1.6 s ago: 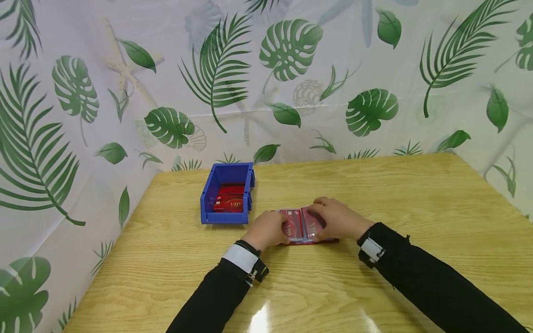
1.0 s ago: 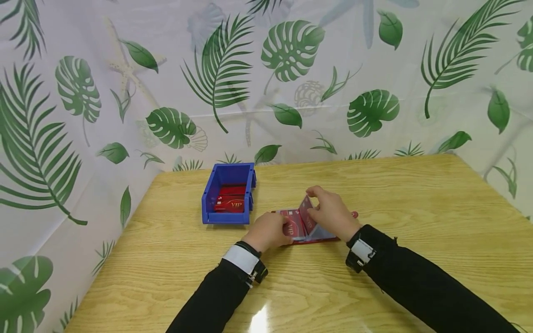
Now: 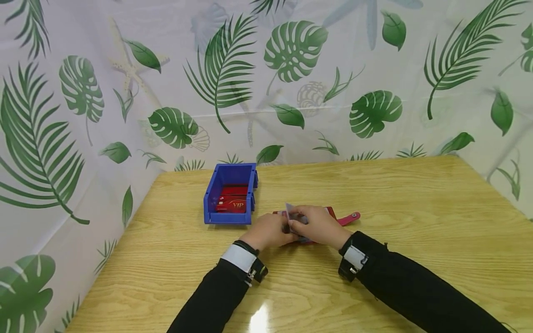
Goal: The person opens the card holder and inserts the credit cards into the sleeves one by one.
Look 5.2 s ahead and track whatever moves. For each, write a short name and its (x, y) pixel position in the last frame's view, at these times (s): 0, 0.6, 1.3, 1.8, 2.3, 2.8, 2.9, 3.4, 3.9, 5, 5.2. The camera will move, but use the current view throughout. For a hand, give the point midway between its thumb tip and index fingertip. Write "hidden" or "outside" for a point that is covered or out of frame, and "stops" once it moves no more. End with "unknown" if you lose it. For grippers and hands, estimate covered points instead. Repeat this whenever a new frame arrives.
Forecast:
left hand: (302, 230) (294, 227) (294, 227) (291, 229) (288, 223) (289, 218) (285, 206) (250, 191) (252, 201) stops
right hand: (297, 211) (299, 215) (296, 219) (295, 222) (296, 224) stops

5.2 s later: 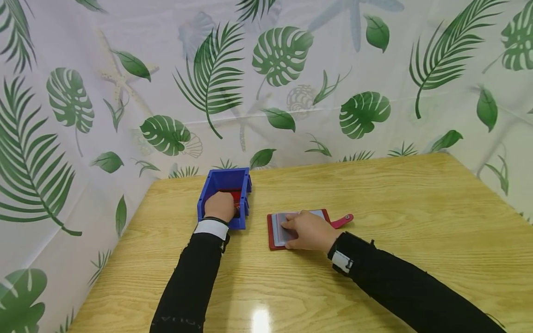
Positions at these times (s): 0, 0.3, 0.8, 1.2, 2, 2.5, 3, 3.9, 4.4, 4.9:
red VIP card: hidden hidden hidden hidden hidden (237, 199) (265, 198) (291, 216) (294, 216) (309, 211)
left hand: (243, 204) (245, 208) (248, 207) (248, 207) (249, 203) (245, 196) (271, 193) (294, 212) (295, 223) (300, 229)
right hand: (290, 230) (290, 230) (290, 230) (290, 230) (290, 230) (290, 230) (290, 225) (297, 211) (300, 210) (313, 206)

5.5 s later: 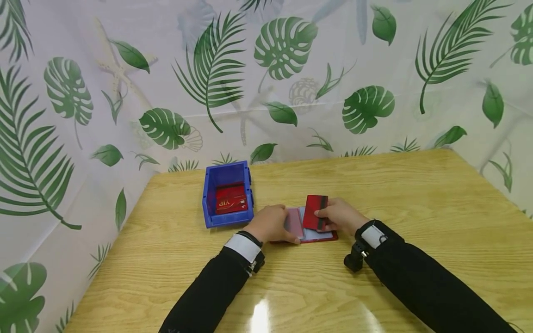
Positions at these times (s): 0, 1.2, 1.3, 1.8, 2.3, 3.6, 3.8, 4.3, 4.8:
red VIP card: (316, 213) (310, 216) (309, 218) (303, 222) (299, 223) (294, 223) (294, 223) (290, 224) (289, 224)
right hand: (319, 206) (313, 212) (313, 213) (308, 217) (311, 223) (309, 207) (308, 207) (305, 209) (300, 211)

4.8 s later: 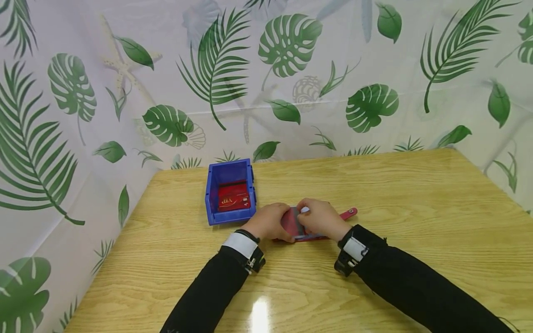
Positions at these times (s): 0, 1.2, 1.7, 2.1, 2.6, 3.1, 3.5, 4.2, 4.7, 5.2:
red VIP card: (233, 198) (233, 198) (233, 198) (233, 198) (233, 198) (233, 198) (243, 199) (245, 200) (246, 200) (245, 195)
left hand: (300, 220) (300, 218) (300, 218) (295, 206) (250, 176) (249, 186) (255, 197) (254, 202) (252, 201) (250, 199)
right hand: (303, 210) (313, 214) (318, 217) stops

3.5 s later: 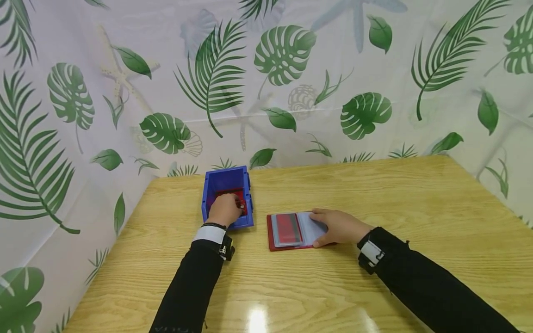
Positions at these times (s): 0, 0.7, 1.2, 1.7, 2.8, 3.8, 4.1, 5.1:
red VIP card: (239, 205) (241, 206) (242, 206) (241, 201) (259, 176) (294, 218) (295, 219) (301, 225)
left hand: (251, 203) (251, 209) (249, 207) (247, 205) (265, 171) (296, 204) (295, 206) (302, 211)

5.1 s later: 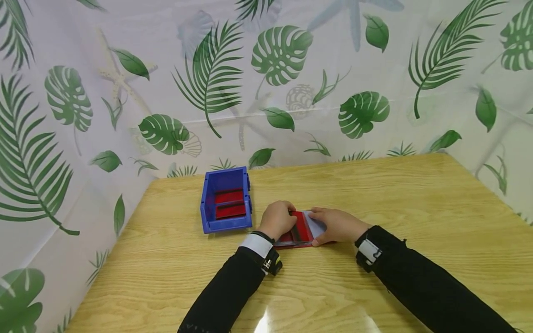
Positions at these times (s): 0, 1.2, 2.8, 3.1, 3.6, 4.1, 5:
red VIP card: (298, 227) (303, 228) hidden hidden hidden hidden (314, 226)
left hand: (300, 210) (304, 206) (326, 213) (327, 212) (326, 214) (325, 215) (295, 228)

